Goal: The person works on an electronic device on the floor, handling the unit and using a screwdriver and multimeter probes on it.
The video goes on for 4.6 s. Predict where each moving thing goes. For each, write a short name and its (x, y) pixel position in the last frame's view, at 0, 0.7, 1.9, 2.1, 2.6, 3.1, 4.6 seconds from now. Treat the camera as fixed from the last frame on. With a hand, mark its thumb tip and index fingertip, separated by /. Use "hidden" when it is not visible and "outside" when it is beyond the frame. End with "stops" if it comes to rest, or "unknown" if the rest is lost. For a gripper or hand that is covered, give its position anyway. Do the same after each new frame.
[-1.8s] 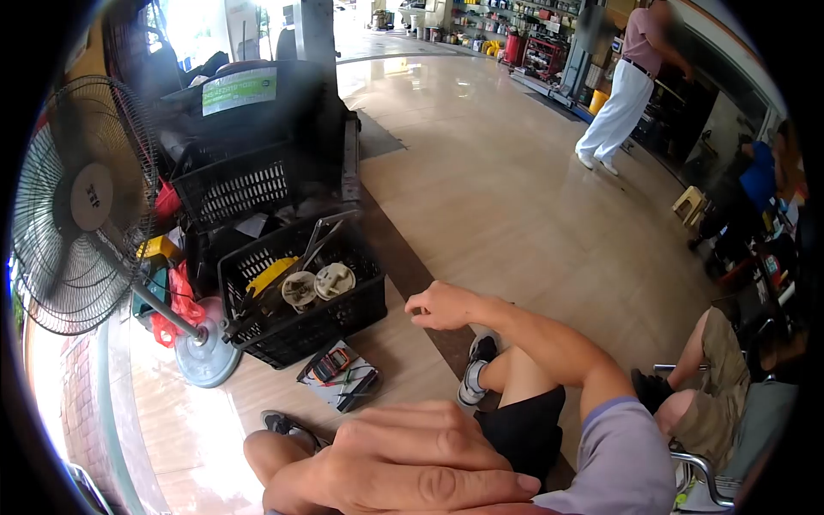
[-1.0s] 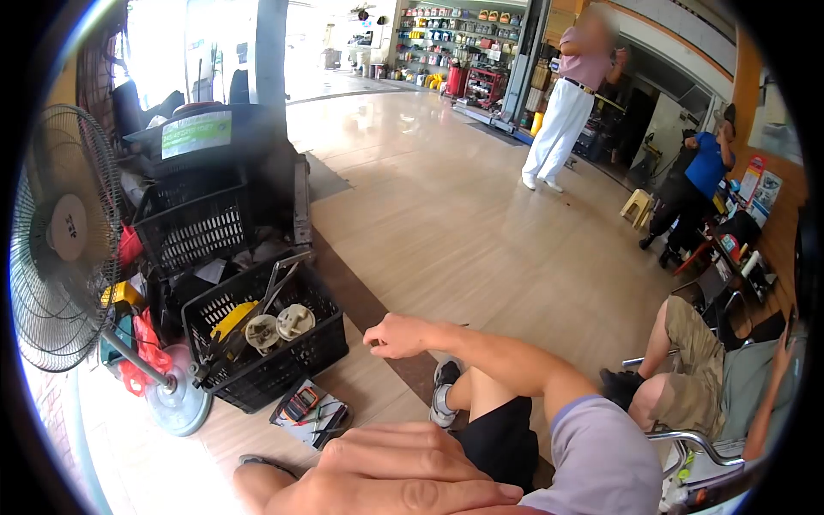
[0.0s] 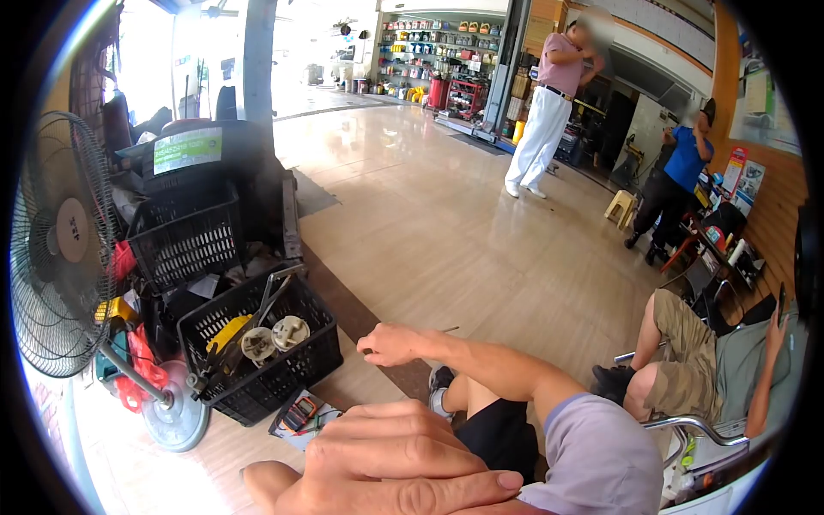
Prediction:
orange and black multimeter with probes: (300, 413) (300, 413) (300, 413) (300, 413) (300, 413) (293, 417) (393, 431)
left hand: outside/(502, 481) (482, 499)/(488, 465) (378, 439)/(379, 434) (385, 497)/(385, 497) (378, 471)/(375, 468) (369, 470)/(365, 458) (392, 485)/(388, 481)
right hand: (369, 357)/(363, 350) (372, 355)/(367, 349) (359, 372)/(354, 364) (357, 377)/(349, 370) (315, 418)/(292, 404) (305, 419)/(289, 407) (367, 428)/(367, 412)

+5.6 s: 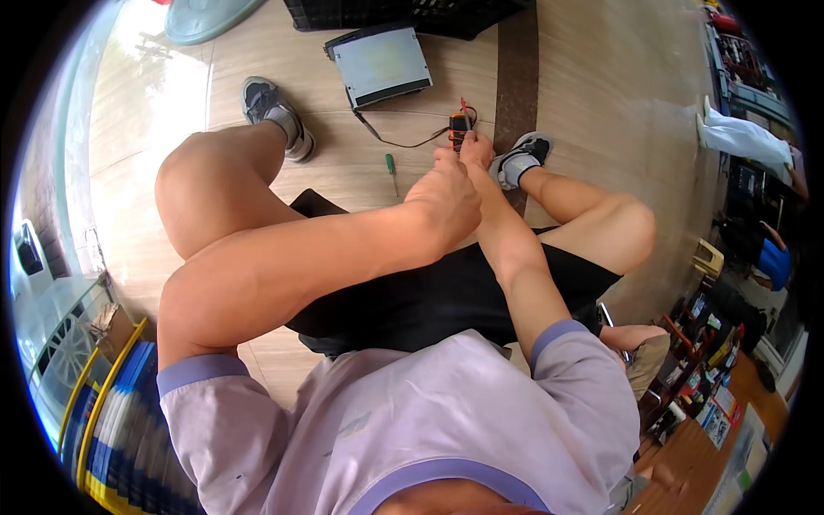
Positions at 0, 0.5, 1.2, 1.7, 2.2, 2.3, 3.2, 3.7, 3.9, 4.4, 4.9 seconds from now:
silver car stereo unit: (381, 66) (381, 66) (380, 66) (365, 91) (350, 118) (339, 128) (313, 145) stops
red-handled screwdriver: hidden hidden hidden hidden hidden hidden (367, 108) (307, 158) stops
left hand: (441, 212)/(438, 205) (425, 221)/(420, 221) (423, 249)/(417, 245) unknown
right hand: (472, 131)/(470, 140) (430, 110)/(434, 110) (411, 64)/(426, 63) unknown

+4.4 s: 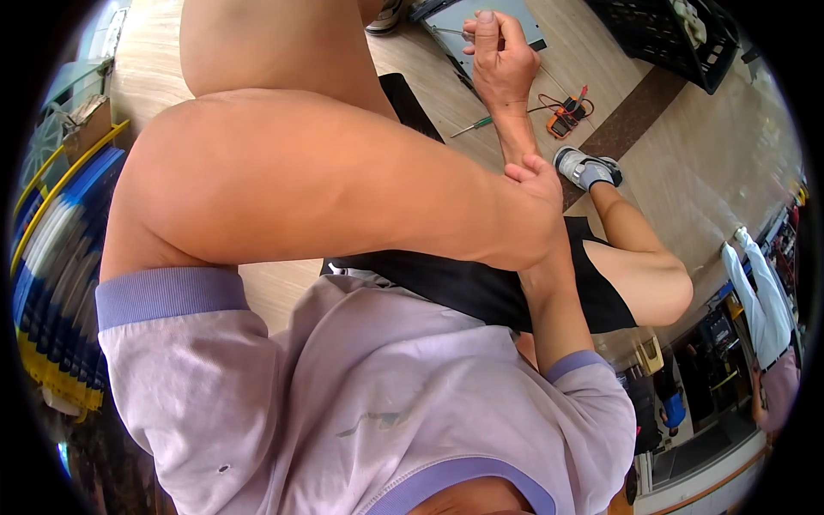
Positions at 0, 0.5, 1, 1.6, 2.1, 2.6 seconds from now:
red-handled screwdriver: (469, 33) (466, 30) (463, 30) (462, 31) (456, 32) (449, 25)
left hand: (472, 237)/(488, 208) (473, 237)/(490, 211) (474, 237)/(489, 210) (476, 242)/(488, 215) (474, 253)/(485, 225) (472, 288)/(484, 261)
right hand: (481, 15)/(475, 17) (478, 12)/(475, 16) (473, 13)/(472, 16) (471, 14)/(472, 16) (453, 19)/(459, 17) (441, 18)/(459, 36)

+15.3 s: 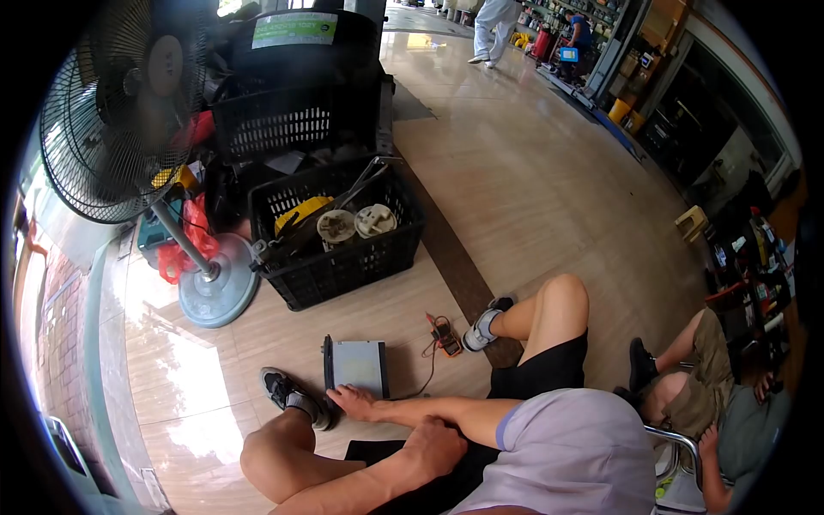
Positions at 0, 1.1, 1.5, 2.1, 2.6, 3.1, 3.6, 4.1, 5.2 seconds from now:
silver car stereo unit: (357, 368) (356, 368) (357, 368) (356, 369) (355, 368) (354, 361) (368, 383) (355, 371) (356, 371)
left hand: (450, 455)/(445, 451) (449, 455)/(443, 452) (449, 454)/(446, 452) (448, 455)/(446, 452) (445, 452)/(443, 448) (427, 410)/(410, 399) (391, 358)/(375, 344) (353, 332)/(346, 314) (361, 339)/(352, 315)

